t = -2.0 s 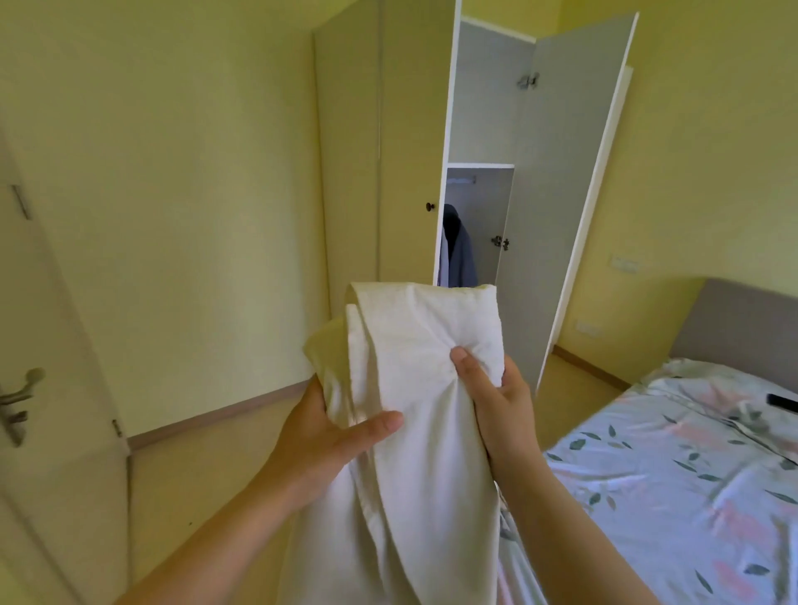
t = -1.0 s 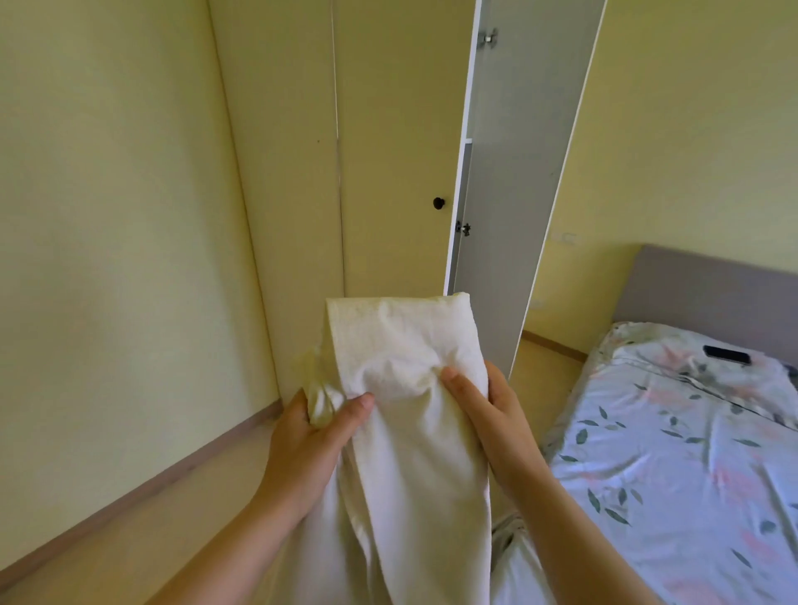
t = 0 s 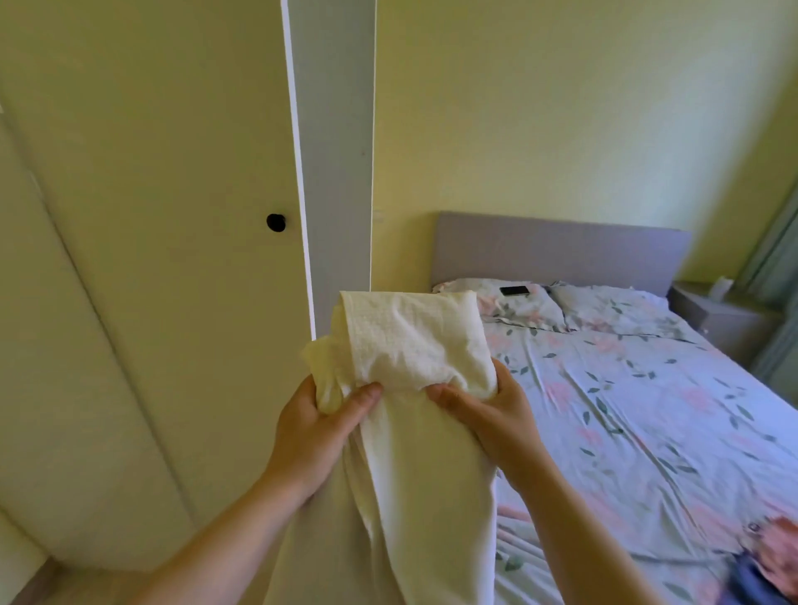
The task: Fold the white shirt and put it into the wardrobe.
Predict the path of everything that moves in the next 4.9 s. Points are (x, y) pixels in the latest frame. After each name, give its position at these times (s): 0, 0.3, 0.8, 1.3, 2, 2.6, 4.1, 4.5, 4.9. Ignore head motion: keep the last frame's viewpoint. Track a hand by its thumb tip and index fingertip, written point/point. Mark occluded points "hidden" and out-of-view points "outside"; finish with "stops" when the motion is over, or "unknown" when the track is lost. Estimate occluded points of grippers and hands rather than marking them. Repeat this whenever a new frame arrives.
folded white shirt: (399, 443) (433, 387) (440, 307) (414, 257) (363, 192) (294, 128) (235, 107) stops
left hand: (374, 390)/(359, 378) (414, 342)/(401, 336) (427, 279)/(414, 280) (398, 234)/(387, 242) (344, 170)/(338, 177) (278, 105)/(270, 101) (242, 99)/(188, 68) (240, 154)/(239, 106) (242, 152)/(237, 103)
right hand: (429, 391)/(459, 357) (460, 351)/(482, 330) (459, 281)/(471, 270) (422, 234)/(432, 224) (370, 164)/(370, 159) (301, 103)/(300, 99) (253, 137)/(244, 111) (253, 157)/(250, 121) (262, 134)/(252, 120)

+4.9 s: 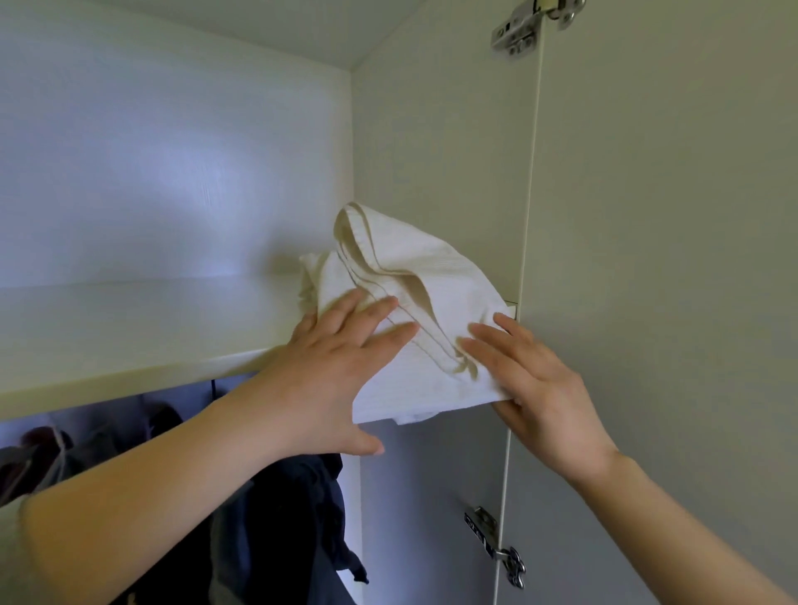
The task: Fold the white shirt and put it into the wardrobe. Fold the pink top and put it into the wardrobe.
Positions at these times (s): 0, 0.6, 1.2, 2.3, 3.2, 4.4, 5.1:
folded white shirt: (418, 318) (406, 266) (362, 257) (375, 261) (375, 261) hidden hidden
left hand: (387, 443)/(414, 308) (409, 316)/(417, 304) (369, 294)/(345, 283) (402, 256)/(387, 220) (372, 490)/(355, 454) unknown
right hand: (490, 380)/(467, 342) (467, 290)/(449, 286) (397, 284)/(400, 287) (448, 257)/(449, 231) (457, 438)/(448, 414) unknown

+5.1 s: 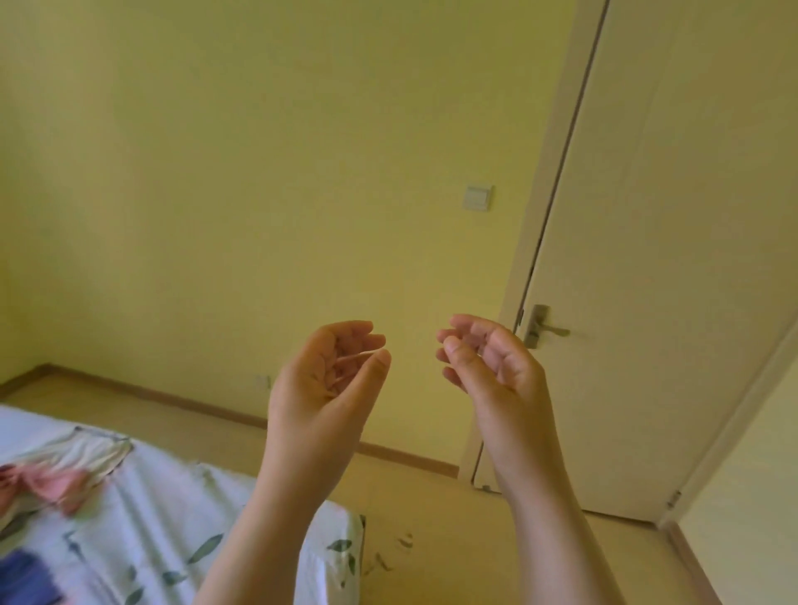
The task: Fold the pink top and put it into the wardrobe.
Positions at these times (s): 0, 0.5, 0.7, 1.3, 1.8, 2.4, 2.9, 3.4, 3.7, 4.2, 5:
left hand: (382, 355)/(376, 329) (344, 284)/(340, 269) (335, 272)/(329, 259) (326, 247)/(319, 240) (325, 246)/(318, 239) (303, 241)/(295, 236) (229, 259)/(220, 256) (162, 262)/(153, 258) (118, 281)/(107, 279) (34, 313)/(26, 310) outside
right hand: (451, 341)/(447, 325) (386, 274)/(384, 266) (360, 263)/(358, 258) (342, 237)/(338, 231) (336, 235)/(331, 230) (307, 239)/(302, 235) (235, 248)/(229, 245) (164, 244)/(159, 241) (117, 259)/(110, 257) (29, 290)/(19, 290) outside

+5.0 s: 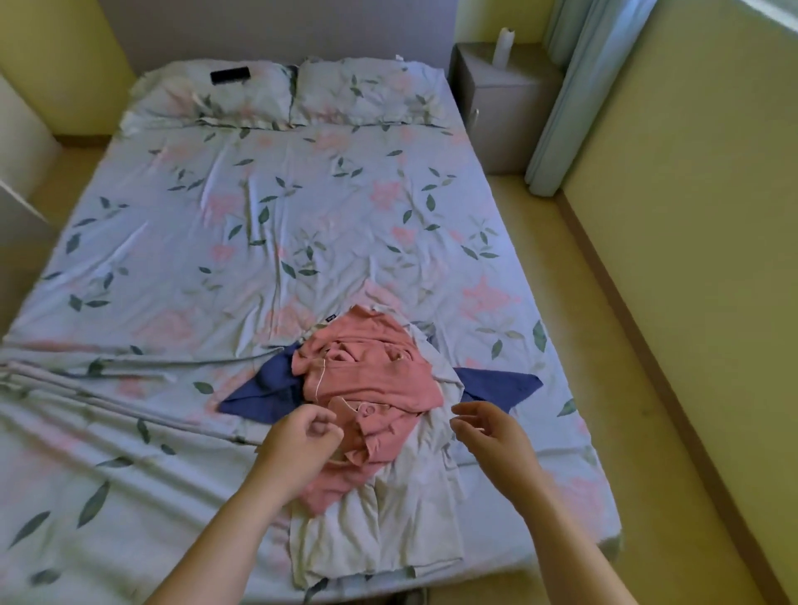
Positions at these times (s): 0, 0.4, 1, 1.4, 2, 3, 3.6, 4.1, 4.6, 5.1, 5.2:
pink button-up top: (368, 387) (368, 387) (366, 382) (363, 384) (341, 405) (334, 335) (337, 306) (385, 287) (432, 270) (498, 245) (502, 248)
left hand: (337, 430)/(337, 421) (354, 424)/(347, 428) (371, 417)/(362, 405) (365, 422)/(365, 425) (323, 354)/(305, 370) (246, 118)/(250, 138) (272, 2)/(292, 20) (255, 150)/(267, 151) (263, 241)/(276, 181) (463, 174)/(457, 117) (492, 189)/(468, 145)
right hand: (454, 419)/(451, 410) (439, 423)/(435, 415) (445, 440)/(440, 433) (436, 437)/(431, 428) (427, 386)/(423, 377) (512, 299)/(528, 284) (431, 147)/(378, 198) outside unknown

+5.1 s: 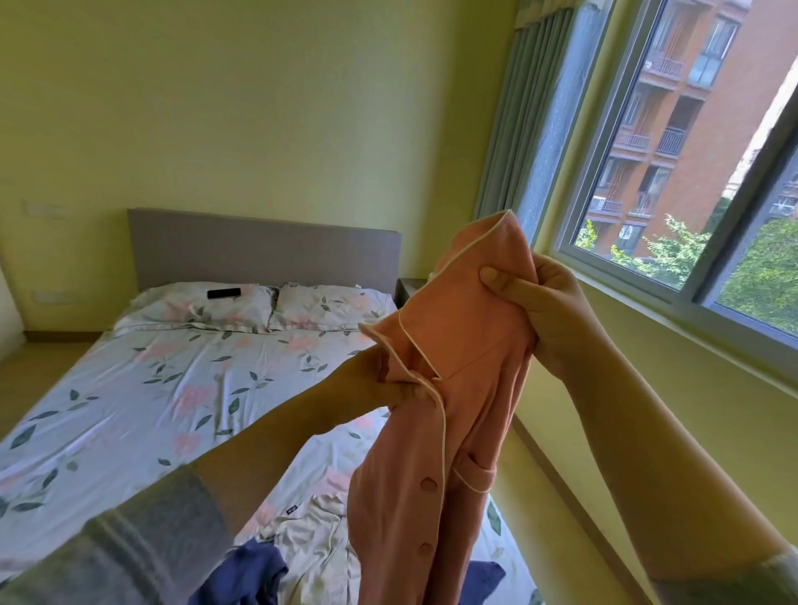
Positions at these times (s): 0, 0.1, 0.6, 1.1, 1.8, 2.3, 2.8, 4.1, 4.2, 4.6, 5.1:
pink button-up top: (443, 418) (445, 419) (427, 447) (413, 451) (379, 465) (402, 536) outside outside outside outside outside
left hand: (425, 385)/(419, 361) (437, 392)/(425, 373) (409, 428)/(426, 398) (384, 384)/(396, 353) (344, 359)/(328, 347) (335, 449)/(332, 448) outside (320, 515)/(307, 532) (319, 507)/(305, 523) (308, 522)/(316, 512) outside
right hand: (483, 275)/(481, 258) (487, 276)/(485, 260) (480, 277)/(486, 271) (495, 306)/(499, 297) (513, 376)/(509, 387) (531, 426)/(524, 429) outside (470, 513)/(465, 515) (462, 507)/(458, 508) (430, 520)/(437, 509) (370, 585)/(363, 579)

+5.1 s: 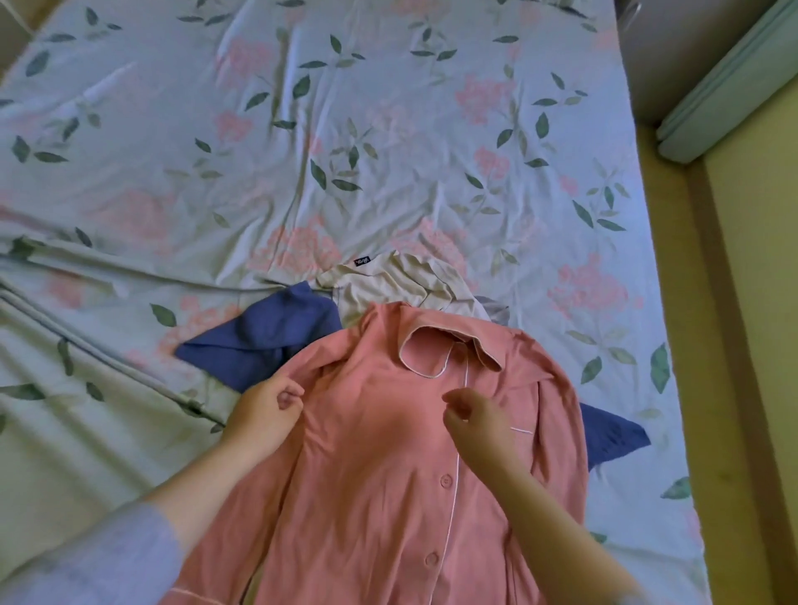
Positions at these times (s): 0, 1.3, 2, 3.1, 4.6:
pink button-up top: (399, 468) (398, 458) (392, 434) (425, 424) (399, 454)
left hand: (295, 402)/(303, 397) (315, 409)/(305, 412) (255, 332)/(254, 341) (281, 552)/(262, 575) outside
right hand: (450, 414)/(441, 398) (365, 329)/(372, 330) (343, 297)/(354, 301) (296, 466)/(298, 446) outside/(510, 603)

